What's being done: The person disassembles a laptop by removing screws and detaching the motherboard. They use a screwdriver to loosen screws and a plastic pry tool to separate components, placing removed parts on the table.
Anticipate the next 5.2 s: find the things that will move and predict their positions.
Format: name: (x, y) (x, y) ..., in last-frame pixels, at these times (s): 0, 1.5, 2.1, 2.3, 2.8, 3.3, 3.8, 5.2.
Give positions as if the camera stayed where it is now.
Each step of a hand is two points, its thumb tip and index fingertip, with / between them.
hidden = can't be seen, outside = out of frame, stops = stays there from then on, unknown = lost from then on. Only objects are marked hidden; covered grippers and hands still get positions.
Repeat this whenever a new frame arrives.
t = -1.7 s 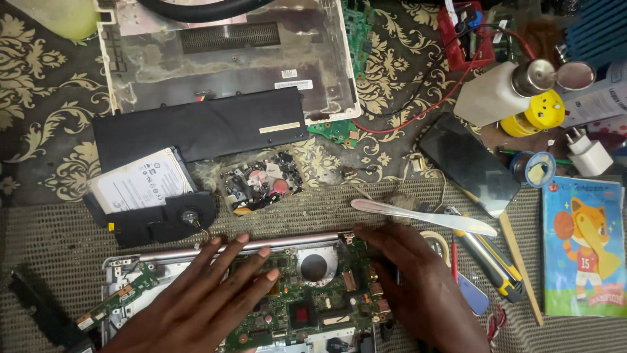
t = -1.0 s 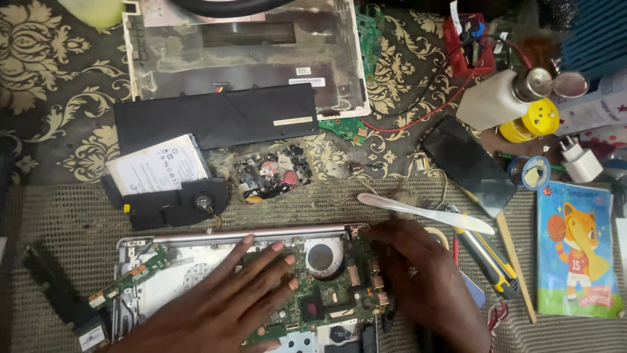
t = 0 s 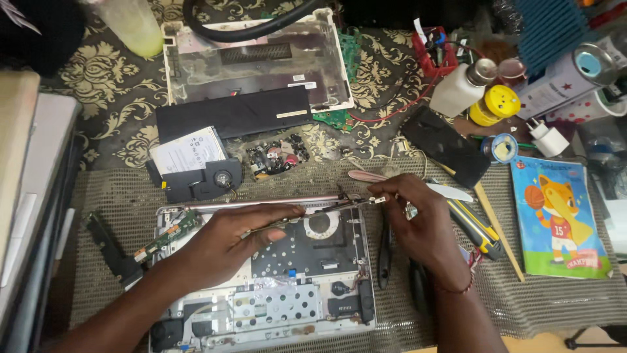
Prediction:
green laptop motherboard: (306, 215) (301, 154) (292, 145) stops
left hand: (278, 235)/(300, 211) (258, 104)/(283, 130) (253, 105)/(267, 121) (251, 115)/(253, 105) (251, 201)/(250, 184) (164, 294)/(156, 250) (143, 318)/(114, 282) (45, 341)/(19, 312)
right hand: (387, 196)/(372, 192) (366, 213)/(363, 186) (362, 215)/(357, 191) (363, 215)/(355, 192) (360, 215)/(358, 192) (367, 212)/(359, 199) (489, 191)/(472, 179) (431, 312)/(423, 297)

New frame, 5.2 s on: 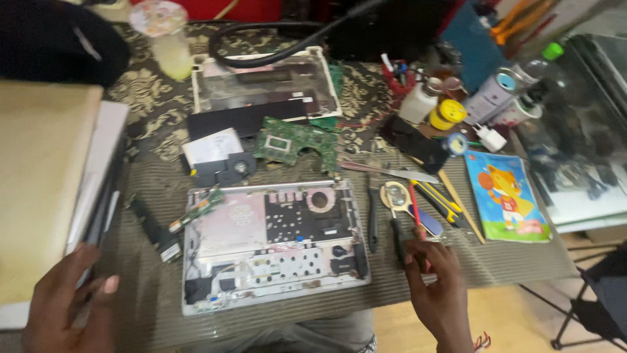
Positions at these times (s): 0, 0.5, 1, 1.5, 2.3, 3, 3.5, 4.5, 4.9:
green laptop motherboard: (297, 142) (297, 142) (297, 143) (296, 150) (301, 151) (296, 152) (295, 152) (293, 152) (292, 157)
black-handled cleaning brush: (373, 216) (373, 216) (371, 224) (362, 221) (324, 175) (342, 145) (323, 168) (362, 142) (400, 137)
left hand: (109, 279)/(92, 254) (202, 212)/(198, 175) (271, 146)/(261, 133) (269, 162)/(262, 132) (260, 169)/(263, 147) (249, 167)/(252, 153) (246, 159)/(252, 149) (244, 164)/(252, 154) (243, 164)/(248, 161)
right hand: (410, 259)/(404, 248) (393, 254)/(381, 240) (383, 230)/(364, 219) (374, 219)/(367, 217) (340, 175)/(358, 173) (341, 137)/(348, 139) (323, 163)/(333, 157) (374, 130)/(378, 129) (411, 125)/(411, 130)

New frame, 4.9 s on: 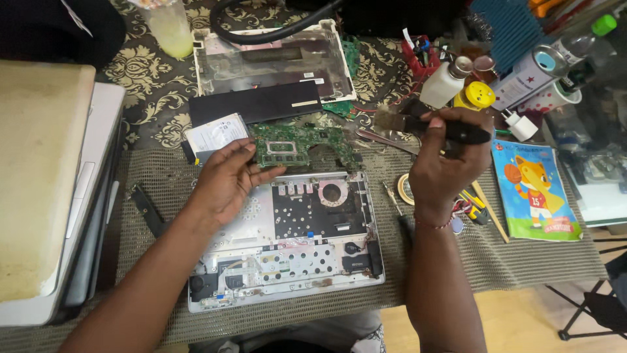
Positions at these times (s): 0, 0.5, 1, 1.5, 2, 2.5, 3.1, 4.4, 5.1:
green laptop motherboard: (302, 143) (299, 140) (300, 138) (299, 140) (303, 140) (302, 142) (303, 141) (321, 143) (362, 201)
black-handled cleaning brush: (429, 126) (383, 132) (416, 121) (408, 122) (391, 123) (393, 119) (396, 114) (421, 122) (448, 118)
left hand: (249, 152)/(255, 148) (251, 153)/(257, 143) (250, 152)/(257, 138) (253, 156)/(258, 142) (255, 158)/(262, 140) (255, 156)/(261, 140) (257, 154)/(264, 138) (283, 168)/(295, 137) (307, 213)/(341, 205)
right hand: (442, 112)/(442, 118) (395, 113)/(404, 98) (426, 107)/(434, 100) (406, 116)/(412, 111) (394, 118)/(395, 115) (393, 117)/(392, 125) (401, 117)/(402, 119) (431, 112)/(427, 112) (459, 107)/(458, 109)

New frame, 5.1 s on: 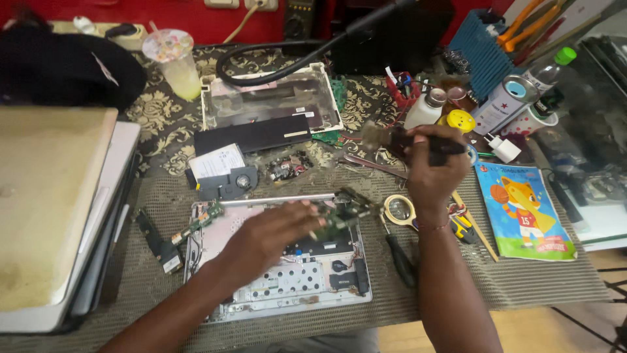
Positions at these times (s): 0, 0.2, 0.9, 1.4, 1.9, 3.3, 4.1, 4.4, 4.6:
green laptop motherboard: (338, 216) (333, 228) (316, 226) (311, 227) (302, 223) (326, 227) (334, 219) (320, 185) (312, 183)
black-handled cleaning brush: (411, 141) (422, 145) (336, 187) (333, 209) (362, 174) (421, 160) (425, 169) stops
left hand: (292, 230)/(321, 221) (299, 251)/(316, 242) (284, 248)/(284, 245) (271, 238)/(286, 227) (244, 213)/(265, 181) (293, 268)/(309, 242) (317, 254)/(336, 239) (294, 193)/(306, 179) (274, 187)/(288, 173)
right hand: (420, 131)/(419, 133) (434, 130)/(448, 121) (340, 183)/(340, 172) (337, 202)/(339, 196) (364, 171)/(373, 170) (434, 145)/(441, 143) (435, 155)/(440, 155) (443, 153)/(450, 152) (441, 152)/(448, 151)

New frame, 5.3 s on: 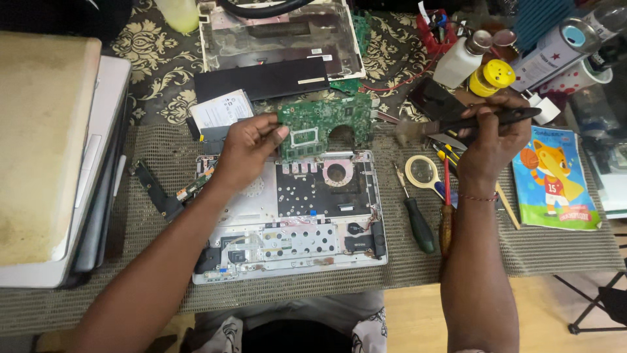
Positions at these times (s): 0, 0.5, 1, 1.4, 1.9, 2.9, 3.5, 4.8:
black-handled cleaning brush: (466, 123) (393, 115) (382, 121) (396, 139) (410, 135) (477, 167) (483, 177) (390, 206)
narrow green circuit board with black strip: (181, 195) (181, 195) (181, 195) (181, 195) (181, 195) (181, 195) (201, 174) (190, 196)
left hand: (286, 132)/(285, 118) (276, 135)/(281, 114) (276, 135)/(282, 113) (276, 136)/(280, 113) (275, 135)/(280, 113) (283, 115)/(285, 83) (216, 139)/(199, 152) (191, 172)/(187, 149)
right hand: (484, 108)/(492, 104) (396, 112)/(396, 108) (388, 120)/(387, 120) (395, 148)/(393, 145) (412, 145)/(405, 136) (481, 157)/(500, 149) (500, 163)/(535, 159) (390, 230)/(390, 222)

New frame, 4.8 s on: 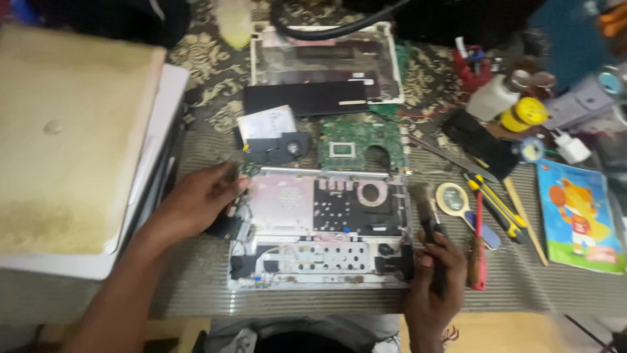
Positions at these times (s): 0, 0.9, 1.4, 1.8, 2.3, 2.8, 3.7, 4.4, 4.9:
black-handled cleaning brush: (431, 233) (431, 247) (484, 241) (346, 178) (410, 176) (416, 193) (481, 197) (446, 246) (452, 221)
narrow green circuit board with black strip: (235, 204) (235, 207) (228, 203) (228, 203) (234, 202) (240, 199) stops
left hand: (244, 183)/(237, 159) (245, 177)/(247, 175) (243, 175)/(221, 194) (251, 185)/(240, 196) (254, 184)/(239, 196) (250, 185)/(242, 195) (256, 188)/(223, 199) (254, 188)/(230, 200) (255, 188)/(225, 199)
right hand: (430, 256)/(429, 249) (427, 257)/(425, 243) (505, 250)/(519, 244) (359, 166)/(359, 164) (428, 163)/(424, 161) (436, 177)/(434, 179) (493, 198)/(499, 194) (475, 250)/(469, 245) (486, 227)/(471, 223)

